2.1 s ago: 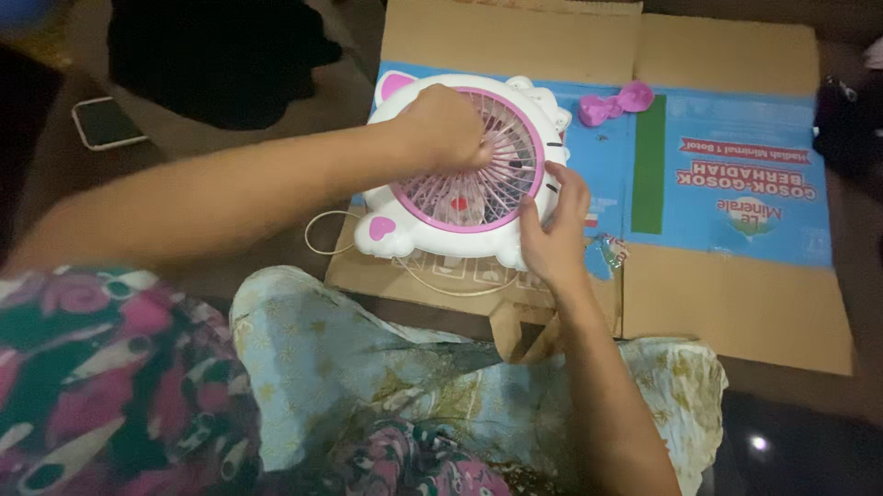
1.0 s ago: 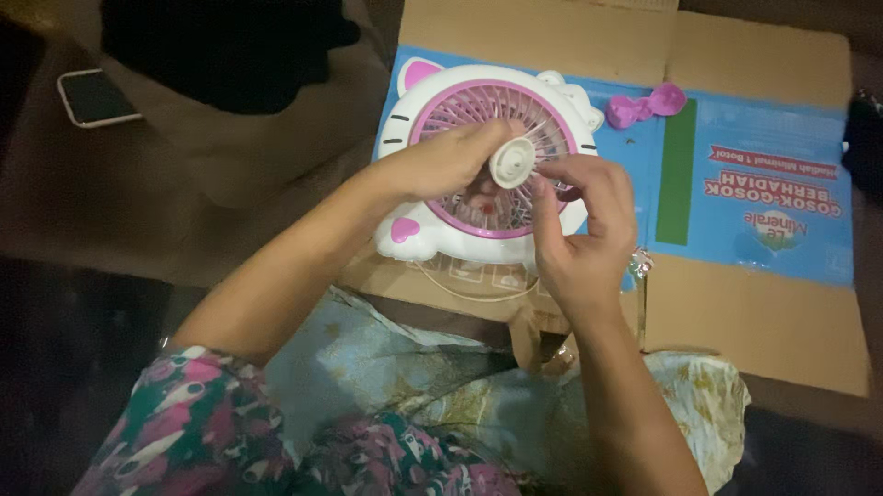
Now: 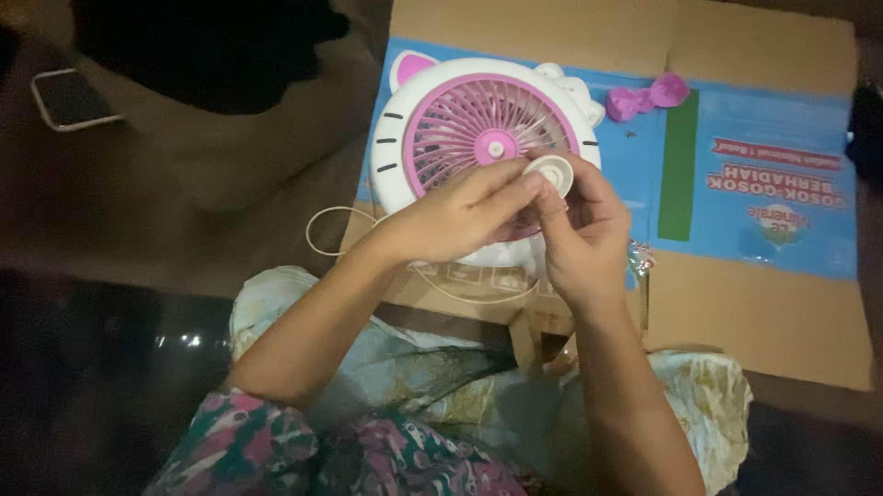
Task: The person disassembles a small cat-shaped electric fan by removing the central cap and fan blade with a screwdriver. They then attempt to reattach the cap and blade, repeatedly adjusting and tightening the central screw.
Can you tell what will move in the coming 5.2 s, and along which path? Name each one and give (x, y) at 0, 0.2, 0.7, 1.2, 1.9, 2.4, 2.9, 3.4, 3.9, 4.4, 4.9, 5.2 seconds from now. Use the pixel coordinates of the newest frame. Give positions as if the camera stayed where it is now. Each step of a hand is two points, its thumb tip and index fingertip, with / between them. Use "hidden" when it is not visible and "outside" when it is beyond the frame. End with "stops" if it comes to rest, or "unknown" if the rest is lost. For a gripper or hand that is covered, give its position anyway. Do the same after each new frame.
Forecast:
white round fan cap: (549, 176) (544, 186) (532, 199) (524, 158) (518, 126) (517, 135) (507, 127) (508, 135) (517, 137) (526, 129) (526, 132) (516, 132)
left hand: (531, 179)/(552, 193) (526, 184)/(545, 195) (522, 193)/(530, 198) (504, 159)/(510, 162) (515, 131)/(511, 114) (510, 137)/(511, 98) (512, 160)/(510, 110) (519, 160)/(507, 111) (515, 163)/(512, 104) (466, 108)/(417, 64) stops
right hand: (539, 180)/(542, 151) (541, 192)/(527, 152) (545, 195)/(536, 176) (536, 165)/(533, 139) (532, 136)/(529, 114) (521, 155)/(521, 124) (511, 141)/(516, 116) (517, 155)/(518, 128) (518, 108)/(551, 121) (511, 126)/(551, 134) (524, 151)/(542, 120) (517, 160)/(508, 107)

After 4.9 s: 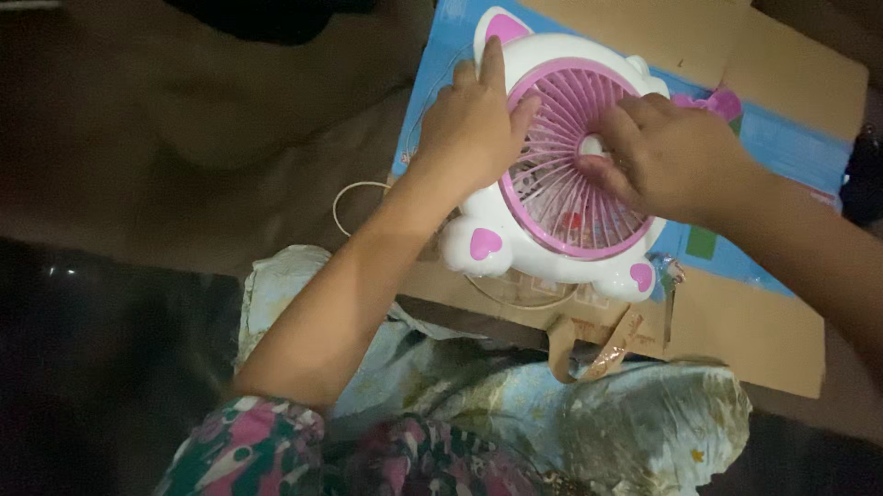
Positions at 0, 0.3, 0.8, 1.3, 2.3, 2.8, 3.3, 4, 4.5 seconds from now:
white round fan cap: (593, 147) (598, 152) (593, 151) (599, 152) (599, 144) (600, 150) (597, 154) (620, 137) (636, 140)
left hand: (532, 105)/(486, 37) (533, 102)/(484, 32) (531, 98)/(483, 34) (533, 104)/(484, 36) (534, 102)/(484, 33) (531, 99)/(483, 37) (534, 102)/(484, 38) (529, 106)/(484, 40) (582, 128)/(583, 85)
right hand: (589, 169)/(613, 138) (595, 184)/(594, 121) (589, 175)/(594, 106) (584, 173)/(608, 120) (587, 162)/(634, 151) (596, 180)/(600, 130) (594, 188)/(576, 142) (611, 167)/(620, 114) (658, 147)/(649, 110)

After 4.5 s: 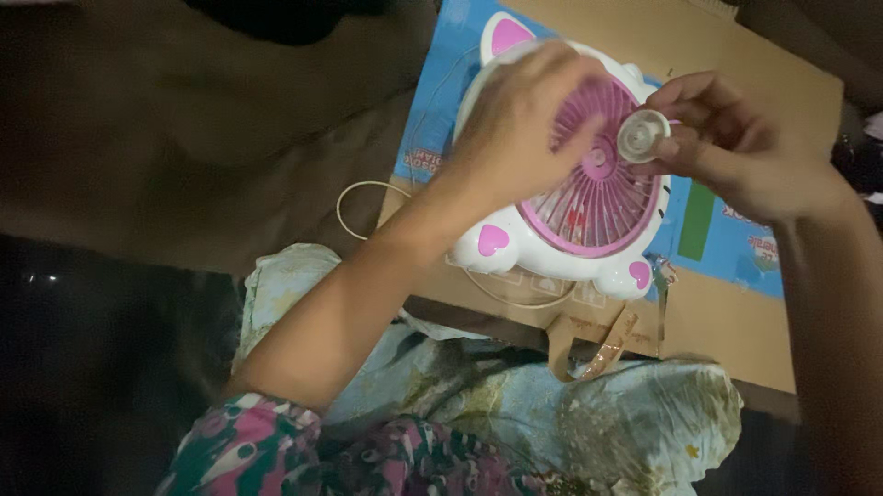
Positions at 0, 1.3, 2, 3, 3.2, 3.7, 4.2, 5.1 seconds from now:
white round fan cap: (643, 136) (626, 138) (621, 143) (658, 138) (666, 137) (626, 139) (613, 143) (611, 143)
left hand: (591, 124)/(594, 81) (603, 155)/(593, 139) (583, 160)/(578, 143) (680, 180)/(704, 105) (635, 159)/(635, 110) (620, 162)/(648, 101) (575, 186)/(585, 118) (575, 184)/(583, 117)
right hand: (665, 143)/(656, 107) (640, 157)/(628, 116) (627, 174)/(619, 126) (647, 168)/(640, 134) (653, 171)/(657, 123) (626, 172)/(628, 117) (618, 171)/(612, 123) (609, 175)/(620, 129)

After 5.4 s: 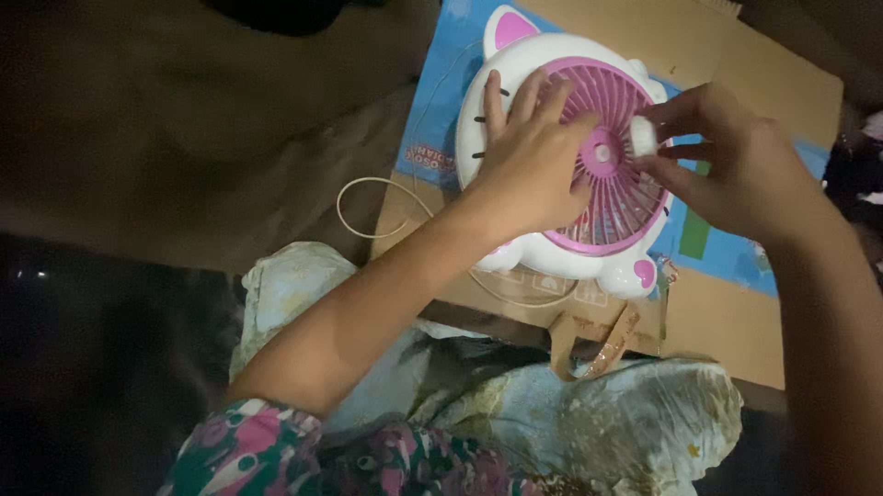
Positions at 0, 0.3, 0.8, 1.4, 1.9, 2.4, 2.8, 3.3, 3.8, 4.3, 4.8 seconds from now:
white round fan cap: (642, 136) (643, 144) (629, 149) (614, 150) (609, 151) (604, 153) (601, 159) (602, 148) (601, 149) (600, 150) (585, 161)
left hand: (579, 188)/(593, 114) (572, 193)/(587, 125) (578, 199)/(590, 147) (577, 197)/(586, 143) (571, 202)/(583, 140) (569, 188)/(576, 128) (589, 184)/(579, 134) (599, 181)/(586, 141) (594, 190)/(588, 149) (596, 187)/(582, 139) (584, 190)/(570, 130)
right hand: (646, 165)/(661, 116) (648, 176)/(666, 132) (633, 179)/(637, 133) (620, 183)/(620, 134) (615, 180)/(618, 131) (613, 184)/(612, 130) (614, 190)/(602, 137) (616, 156)/(624, 126) (601, 165)/(625, 149) (594, 179)/(614, 153) (615, 178)/(580, 148)

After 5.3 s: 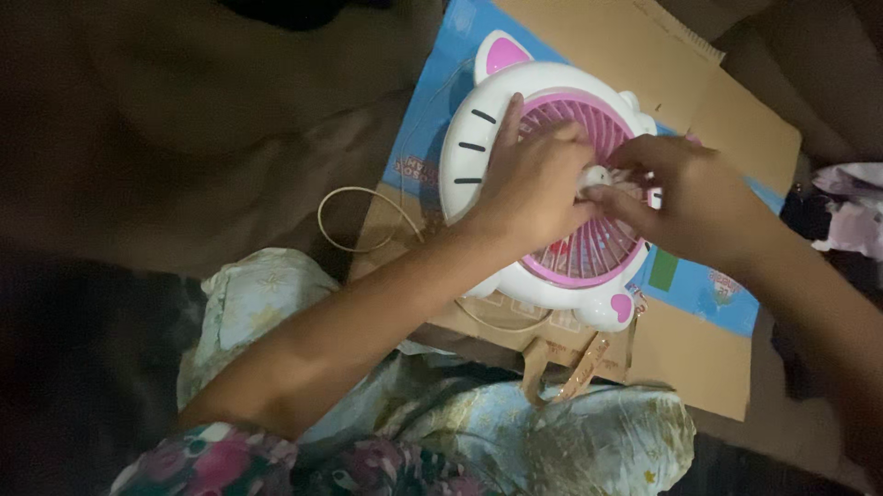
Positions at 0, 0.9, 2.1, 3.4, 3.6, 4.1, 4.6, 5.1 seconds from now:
white round fan cap: (595, 180) (598, 183) (590, 193) (605, 188) (608, 183) (600, 182) (613, 167) (638, 170)
left hand: (587, 210)/(581, 167) (589, 206)/(584, 174) (589, 222)/(592, 151) (588, 223)/(583, 154) (587, 225)/(590, 139) (588, 219)/(596, 135) (588, 205)/(590, 140) (587, 209)/(597, 135)
right hand: (600, 200)/(612, 171) (602, 213)/(612, 172) (613, 216)/(593, 176) (611, 219)/(601, 165) (609, 202)/(628, 166) (594, 215)/(613, 174) (614, 190)/(617, 167) (653, 181)/(634, 168)

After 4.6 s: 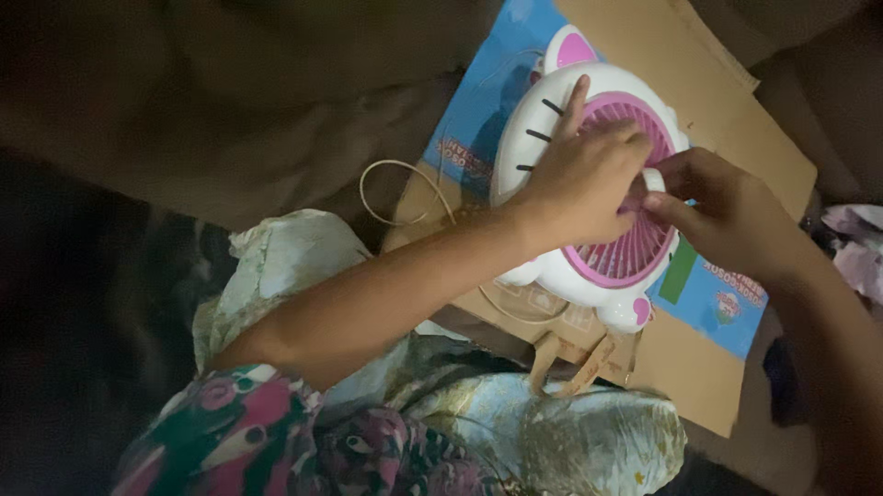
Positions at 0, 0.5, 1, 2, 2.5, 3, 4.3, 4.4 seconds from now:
white round fan cap: (654, 182) (677, 188) (695, 261) hidden hidden hidden (651, 265) (651, 265)
left hand: (626, 215)/(638, 153) (624, 219)/(645, 149) (632, 217)/(642, 187) (613, 235)/(643, 145) (607, 233)/(627, 135) (602, 235)/(616, 136) (605, 232)/(620, 140) (614, 223)/(627, 150)
right hand: (653, 204)/(656, 184) (690, 200)/(671, 187) (682, 263)/(680, 263) (644, 221)/(646, 189) (658, 220)/(636, 191) (636, 221)/(632, 192) (731, 214)/(718, 204) (732, 241)/(716, 249)

